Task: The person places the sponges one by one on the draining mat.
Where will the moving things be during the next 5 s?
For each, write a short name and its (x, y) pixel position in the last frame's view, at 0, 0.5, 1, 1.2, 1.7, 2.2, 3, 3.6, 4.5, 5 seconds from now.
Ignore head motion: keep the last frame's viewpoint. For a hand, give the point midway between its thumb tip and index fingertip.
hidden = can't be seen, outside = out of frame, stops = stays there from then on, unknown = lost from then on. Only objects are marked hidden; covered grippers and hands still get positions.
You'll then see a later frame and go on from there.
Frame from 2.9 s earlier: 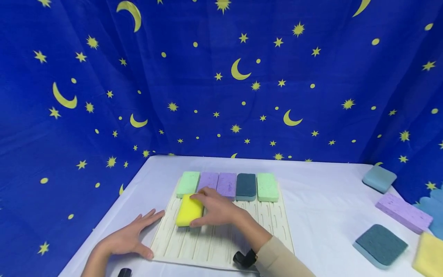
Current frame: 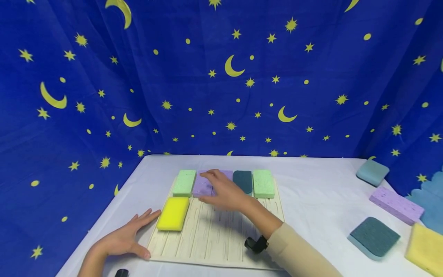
right hand: (197, 186) (210, 183) (225, 183) (235, 181) (249, 184) (264, 186) (286, 191) (310, 202) (357, 226) (371, 231)

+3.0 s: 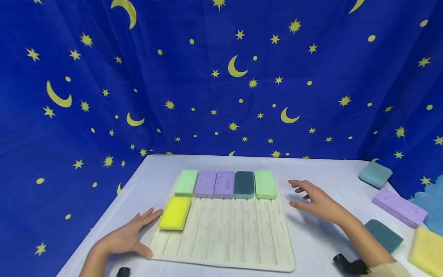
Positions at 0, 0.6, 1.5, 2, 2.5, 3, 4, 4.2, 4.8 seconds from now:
dark green scouring sponge: (383, 236) (383, 236) (383, 236) (383, 236) (376, 235) (370, 233) (339, 225) (329, 224) (304, 219)
right hand: (288, 192) (313, 203) (360, 228) (374, 233) (371, 231) (361, 227) (328, 219) (318, 217) (294, 214)

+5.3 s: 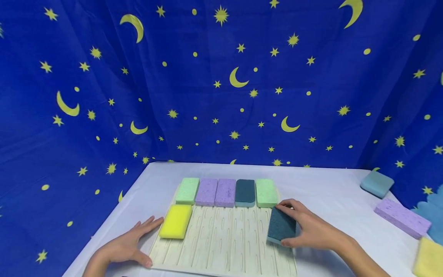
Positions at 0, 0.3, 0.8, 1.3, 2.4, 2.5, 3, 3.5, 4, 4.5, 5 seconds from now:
dark green scouring sponge: (282, 226) (274, 227) (263, 222) (252, 220) (234, 218) (233, 218) (223, 221) (213, 221) (205, 221) (200, 221) (200, 222)
right hand: (275, 223) (268, 223) (256, 219) (245, 218) (228, 216) (227, 217) (217, 219) (206, 219) (199, 219) (195, 221) (193, 223)

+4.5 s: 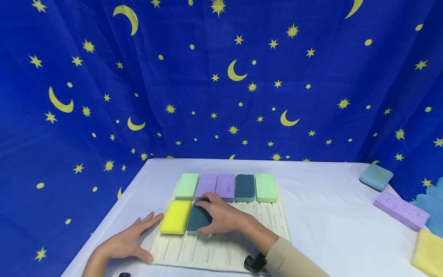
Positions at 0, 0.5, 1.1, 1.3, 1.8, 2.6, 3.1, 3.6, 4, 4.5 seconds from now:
right hand: (194, 218) (192, 219) (197, 217) (201, 214) (218, 207) (250, 195) (271, 188) (288, 184) (309, 178) (327, 176)

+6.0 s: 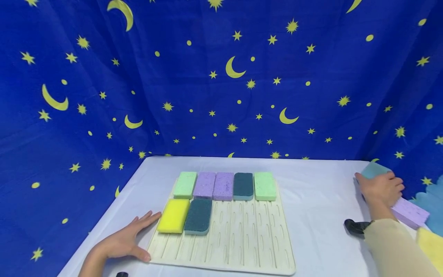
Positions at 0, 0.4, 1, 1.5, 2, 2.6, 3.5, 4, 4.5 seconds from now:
light blue sponge: (377, 173) (377, 173) (373, 170) (354, 165) (341, 167) (323, 173) (305, 175) (291, 177) (280, 180)
right hand: (377, 175) (378, 176) (375, 176) (359, 169) (345, 170) (326, 174) (307, 175) (292, 176) (279, 181)

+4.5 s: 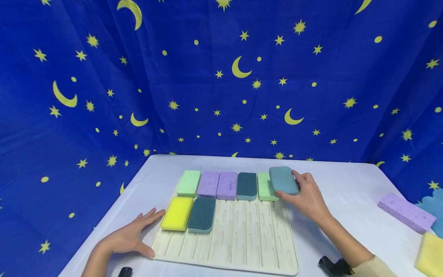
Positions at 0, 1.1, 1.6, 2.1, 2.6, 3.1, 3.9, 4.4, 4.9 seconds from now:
light blue sponge: (284, 181) (254, 200) (242, 215) (235, 217) (229, 216) stops
right hand: (283, 182) (253, 201) (239, 213) (236, 218) (233, 220) (229, 221) (244, 212) (277, 196) (315, 189)

